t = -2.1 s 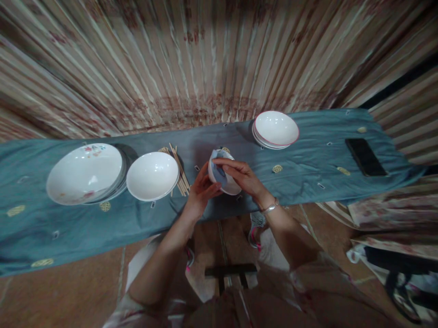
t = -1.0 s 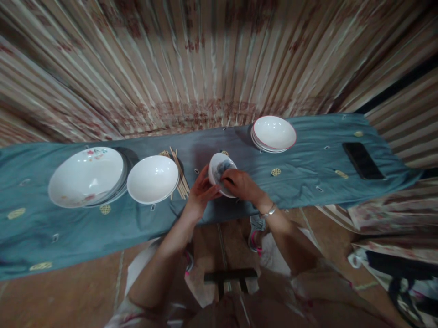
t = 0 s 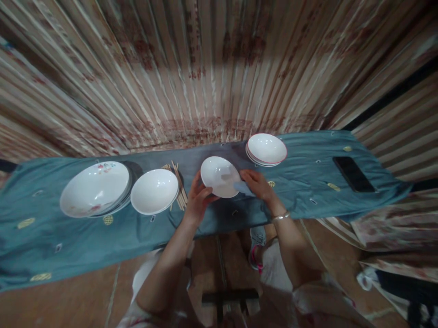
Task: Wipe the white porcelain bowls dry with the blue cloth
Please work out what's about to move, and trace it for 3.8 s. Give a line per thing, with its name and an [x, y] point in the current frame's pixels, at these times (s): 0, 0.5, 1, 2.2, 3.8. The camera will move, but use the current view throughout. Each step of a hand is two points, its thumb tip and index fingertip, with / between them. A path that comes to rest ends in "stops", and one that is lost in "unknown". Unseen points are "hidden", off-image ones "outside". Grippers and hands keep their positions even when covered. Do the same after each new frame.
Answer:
white porcelain bowl: [220, 177] [237, 162] [269, 141] [269, 146] [253, 149]
blue cloth: [243, 188] [256, 180] [278, 164] [280, 163] [263, 171]
left hand: [213, 188]/[203, 171] [224, 174]/[217, 157] [255, 149]/[247, 138] [259, 153]/[252, 141] [244, 159]/[230, 146]
right hand: [241, 173]/[238, 178] [256, 169]/[249, 165] [284, 154]/[281, 150] [285, 155]/[285, 154] [267, 157]/[266, 157]

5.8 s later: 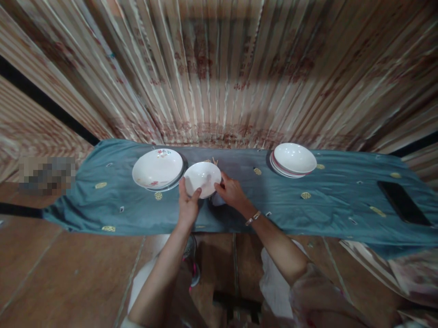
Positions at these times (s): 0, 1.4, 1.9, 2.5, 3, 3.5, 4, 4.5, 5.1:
white porcelain bowl: [203, 179] [247, 189] stops
blue cloth: [218, 196] [256, 187] [242, 187] [243, 193] [237, 182] [243, 179] [246, 187] [246, 195] [239, 182]
right hand: [216, 184]/[217, 177] [261, 178]/[256, 178] [247, 192]/[241, 185] [241, 199]/[234, 197] [236, 190]/[231, 182] [239, 190]/[236, 180] [245, 193]/[240, 193] [240, 199]/[235, 200] [241, 191]/[233, 179]

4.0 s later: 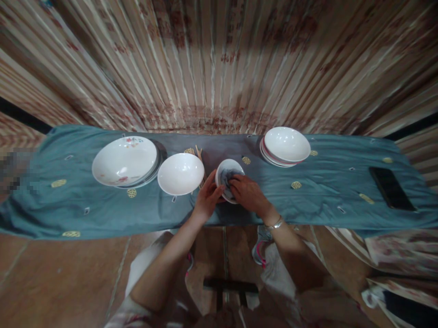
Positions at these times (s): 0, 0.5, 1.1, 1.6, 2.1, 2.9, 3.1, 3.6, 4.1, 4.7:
blue cloth: [232, 179] [231, 189] [224, 175] [230, 168] [234, 177] [230, 190] [228, 188] [224, 177] [229, 172] [233, 185]
right hand: [231, 186]/[226, 186] [225, 194]/[219, 194] [225, 185]/[216, 172] [231, 181]/[226, 168] [235, 181]/[232, 180] [224, 190]/[218, 190] [224, 189]/[215, 187] [224, 186]/[217, 172] [230, 184]/[225, 173] [228, 190]/[227, 193]

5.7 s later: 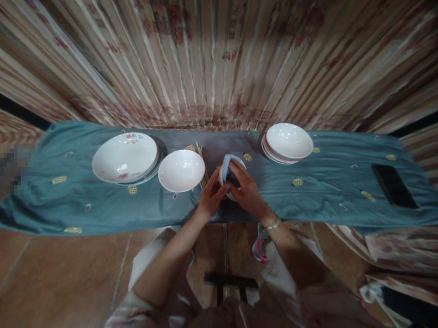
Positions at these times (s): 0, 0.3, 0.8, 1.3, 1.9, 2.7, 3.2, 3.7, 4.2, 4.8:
blue cloth: [229, 169] [230, 165] [235, 169] [239, 176] [239, 186] [233, 194] [229, 185] [230, 174] [237, 169] [243, 178]
right hand: [228, 182]/[224, 162] [232, 175]/[227, 158] [242, 171]/[240, 158] [246, 179]/[246, 174] [250, 190]/[247, 193] [236, 195]/[228, 193] [236, 188]/[225, 172] [236, 175]/[225, 160] [243, 164]/[237, 154] [249, 172]/[245, 169]

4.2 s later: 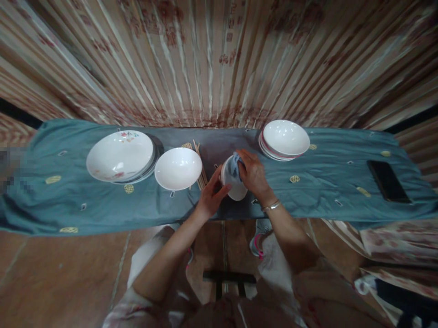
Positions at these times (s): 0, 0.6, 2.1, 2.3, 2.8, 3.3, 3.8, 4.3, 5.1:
blue cloth: [234, 167] [240, 176] [235, 193] [233, 191] [228, 174] [236, 170] [235, 183] [235, 188] [229, 166]
right hand: [240, 162]/[234, 152] [246, 169]/[242, 167] [233, 190]/[225, 187] [230, 188]/[222, 178] [230, 181]/[224, 164] [235, 181]/[227, 170] [234, 188]/[226, 184] [230, 187]/[222, 182] [232, 177]/[226, 158]

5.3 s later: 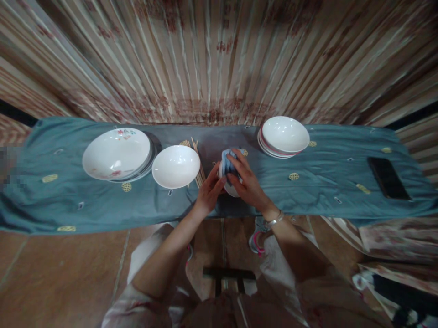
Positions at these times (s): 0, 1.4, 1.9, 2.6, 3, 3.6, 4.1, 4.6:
blue cloth: [227, 163] [240, 167] [243, 179] [239, 198] [233, 198] [228, 176] [232, 168] [231, 170]
left hand: [226, 178]/[222, 163] [227, 178]/[221, 163] [227, 176]/[220, 161] [227, 176]/[221, 161] [226, 176]/[221, 161] [225, 175]/[224, 161] [237, 190]/[225, 161] [236, 190]/[223, 162]
right hand: [230, 174]/[224, 155] [244, 170]/[239, 156] [250, 179]/[240, 172] [240, 196]/[231, 189] [233, 195]/[225, 188] [228, 178]/[223, 173] [229, 167]/[226, 163] [231, 172]/[225, 166]

